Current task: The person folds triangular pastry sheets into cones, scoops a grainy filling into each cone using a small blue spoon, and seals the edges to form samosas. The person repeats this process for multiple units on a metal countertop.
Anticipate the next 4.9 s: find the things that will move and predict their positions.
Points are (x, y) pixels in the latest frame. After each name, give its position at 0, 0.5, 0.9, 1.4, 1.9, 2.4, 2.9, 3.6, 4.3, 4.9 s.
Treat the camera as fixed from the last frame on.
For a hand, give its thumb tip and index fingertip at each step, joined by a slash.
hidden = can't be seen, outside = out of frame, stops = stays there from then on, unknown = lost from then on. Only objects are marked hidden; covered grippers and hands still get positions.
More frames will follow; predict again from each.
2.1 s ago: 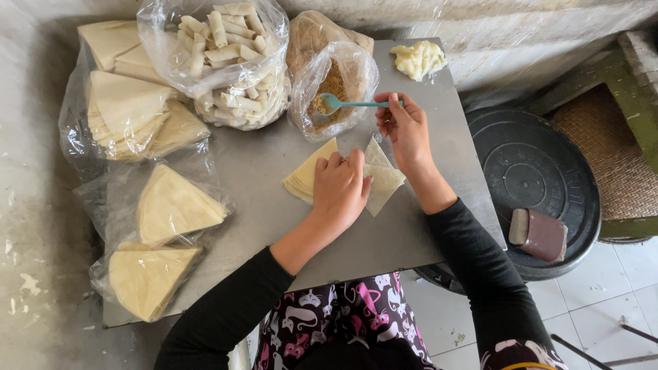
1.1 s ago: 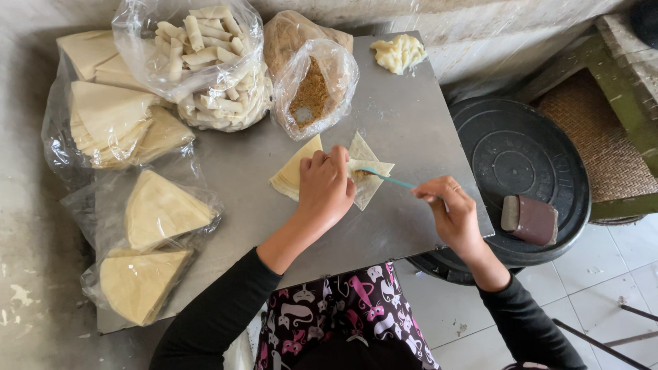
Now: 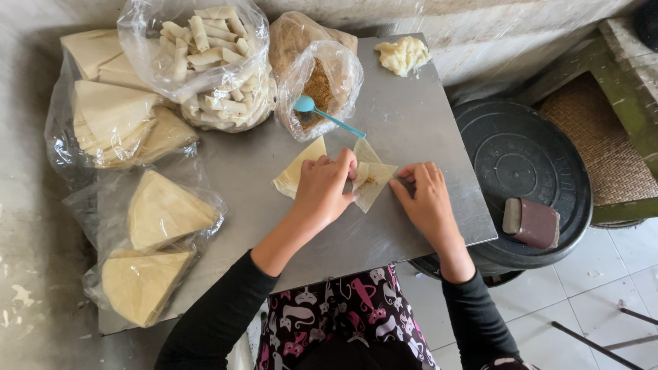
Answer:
triangular pastry sheet: (370, 177) (368, 174) (368, 169) (365, 164) (366, 163) (363, 161) (361, 157) (361, 158) (359, 154) (357, 145)
left hand: (354, 195)/(352, 169) (354, 188)/(356, 182) (356, 170)/(353, 170) (363, 177)/(356, 165) (357, 170)/(355, 168) (354, 170)/(355, 169) (359, 172)/(355, 173) (352, 170)/(353, 170) (359, 160)/(351, 160) (346, 146)/(338, 130)
right hand: (395, 182)/(403, 175) (386, 180)/(392, 167) (371, 196)/(378, 171) (372, 165)/(373, 150) (370, 173)/(376, 155) (375, 172)/(370, 165) (369, 173)/(368, 165) (369, 171)/(366, 163) (369, 160)/(369, 154) (378, 154)/(364, 142)

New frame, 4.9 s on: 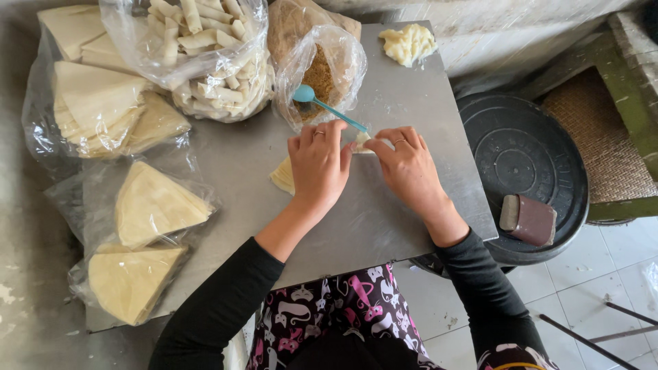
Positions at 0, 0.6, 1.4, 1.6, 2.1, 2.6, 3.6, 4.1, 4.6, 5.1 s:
small stack of triangular pastry sheets: (285, 175) (325, 181) (311, 169) (311, 169) (298, 170) stops
triangular pastry sheet: (362, 145) (364, 129) outside hidden hidden hidden hidden hidden hidden hidden
triangular pastry sheet: hidden hidden hidden hidden (301, 159) (302, 158) (376, 161) stops
left hand: (350, 146)/(344, 129) (333, 131)/(326, 121) (299, 189)/(292, 152) (297, 188)/(293, 153) (294, 190)/(292, 157) (292, 184)/(290, 158) (364, 166)/(348, 161) (359, 174)/(349, 166) (364, 172)/(355, 168) (361, 172)/(350, 162)
right hand: (383, 155)/(369, 142) (383, 137)/(368, 120) (367, 12)/(375, 5) (269, 8)/outside (305, 185)/(305, 174) (302, 179)/(304, 172) (397, 154)/(390, 140) (438, 83)/(413, 58) (434, 95)/(419, 94) (411, 155)/(377, 137)

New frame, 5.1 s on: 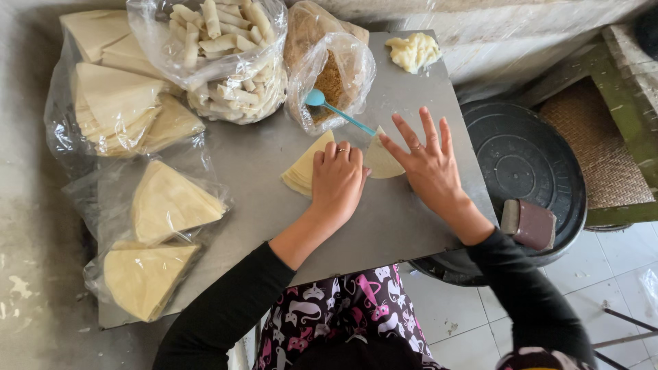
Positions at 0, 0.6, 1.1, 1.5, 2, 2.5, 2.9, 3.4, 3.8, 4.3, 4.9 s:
small blue spoon: (338, 112) (338, 112) (338, 112) (338, 112) (338, 112) (338, 112) (338, 112) (333, 116) (341, 92) (335, 115) (347, 110)
triangular pastry sheet: (382, 158) (381, 157) (381, 158) (381, 159) (381, 158) (380, 159) (381, 158) (374, 172) (376, 165) (376, 167) (383, 162)
right hand: (416, 154)/(383, 136) (414, 156)/(379, 138) (416, 151)/(378, 141) (420, 138)/(379, 126) (419, 151)/(382, 130) (416, 167)/(386, 142) (414, 186)/(409, 170) (354, 128)/(348, 112) (359, 110)/(355, 98) (357, 128)/(352, 116) (373, 118)/(366, 113)

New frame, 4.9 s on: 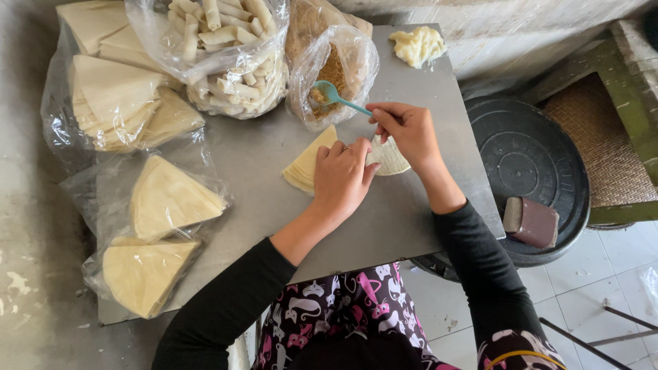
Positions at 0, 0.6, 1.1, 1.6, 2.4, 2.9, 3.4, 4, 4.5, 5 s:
small blue spoon: (351, 104) (420, 164) (419, 165) (421, 160) (264, 36) (265, 32) (265, 32) (283, 20) (355, 99) (355, 99)
triangular pastry sheet: (387, 157) (388, 153) (388, 153) (388, 153) (379, 159) (385, 154) (383, 163) (372, 167) (387, 157) (387, 156)
right hand: (376, 113)/(369, 107) (445, 178)/(440, 168) (448, 179)/(445, 168) (450, 173)/(446, 164) (314, 54)/(316, 17) (411, 146)/(416, 143) (353, 116)/(380, 56) (369, 31)/(349, 20) (388, 110)/(390, 86) (403, 155)/(412, 151)

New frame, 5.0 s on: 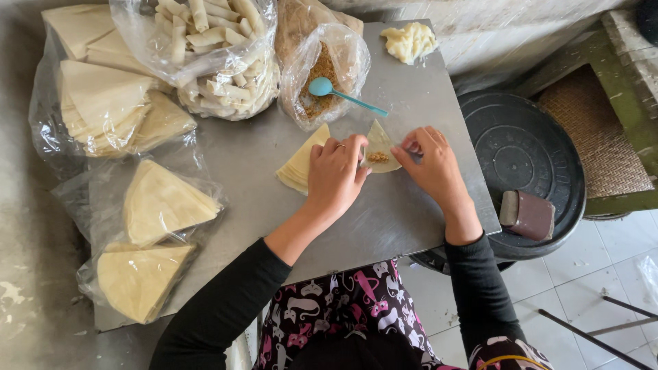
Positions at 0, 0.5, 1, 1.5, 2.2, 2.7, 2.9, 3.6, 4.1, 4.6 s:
small stack of triangular pastry sheets: (302, 161) (302, 161) (302, 161) (302, 161) (302, 161) (302, 161) (302, 161) (310, 163) (317, 162) (308, 162)
triangular pastry sheet: (380, 151) (383, 146) (377, 141) (378, 143) (377, 142) (378, 134) (378, 125) (390, 100) hidden hidden
left hand: (368, 170)/(367, 144) (373, 171)/(373, 156) (368, 147)/(364, 144) (372, 147)/(362, 148) (371, 149)/(366, 146) (361, 148)/(363, 138) (362, 146)/(363, 124) (305, 132)/(295, 122) (303, 183)/(290, 149) (300, 179)/(287, 152)
right hand: (396, 149)/(406, 145) (390, 166)/(399, 148) (386, 150)/(395, 140) (391, 152)/(394, 147) (390, 149)/(389, 141) (397, 147)/(390, 132) (398, 144)/(389, 116) (403, 105)/(401, 89) (256, 15)/outside (313, 173)/(309, 164)

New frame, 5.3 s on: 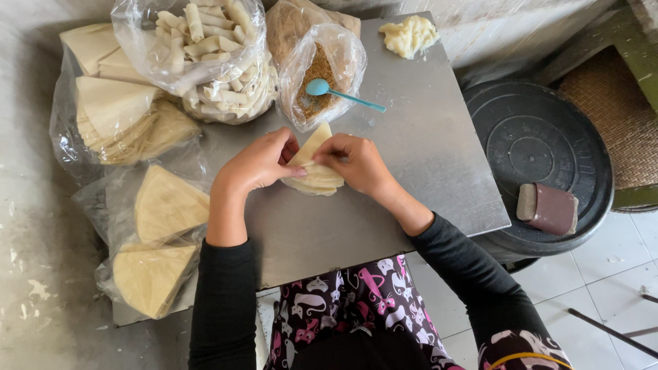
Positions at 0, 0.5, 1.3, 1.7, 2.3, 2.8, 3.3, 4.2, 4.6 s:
small stack of triangular pastry sheets: (316, 169) (301, 163) stops
triangular pastry sheet: (315, 150) (380, 131) (380, 150) (381, 152) stops
left hand: (304, 174)/(291, 153) (325, 138)/(305, 125) (369, 164)/(357, 156) (366, 160)/(358, 155) (368, 161)/(359, 157) (367, 161)/(360, 155) (364, 162)/(357, 150) (362, 164)/(358, 150) (360, 166)/(356, 149)
right hand: (321, 157)/(320, 155) (398, 136)/(395, 123) (434, 64)/(412, 51) (435, 75)/(417, 65) (444, 77)/(418, 57) (444, 79)/(419, 55) (426, 112)/(406, 110) (404, 145)/(380, 131) (410, 139)/(377, 124)

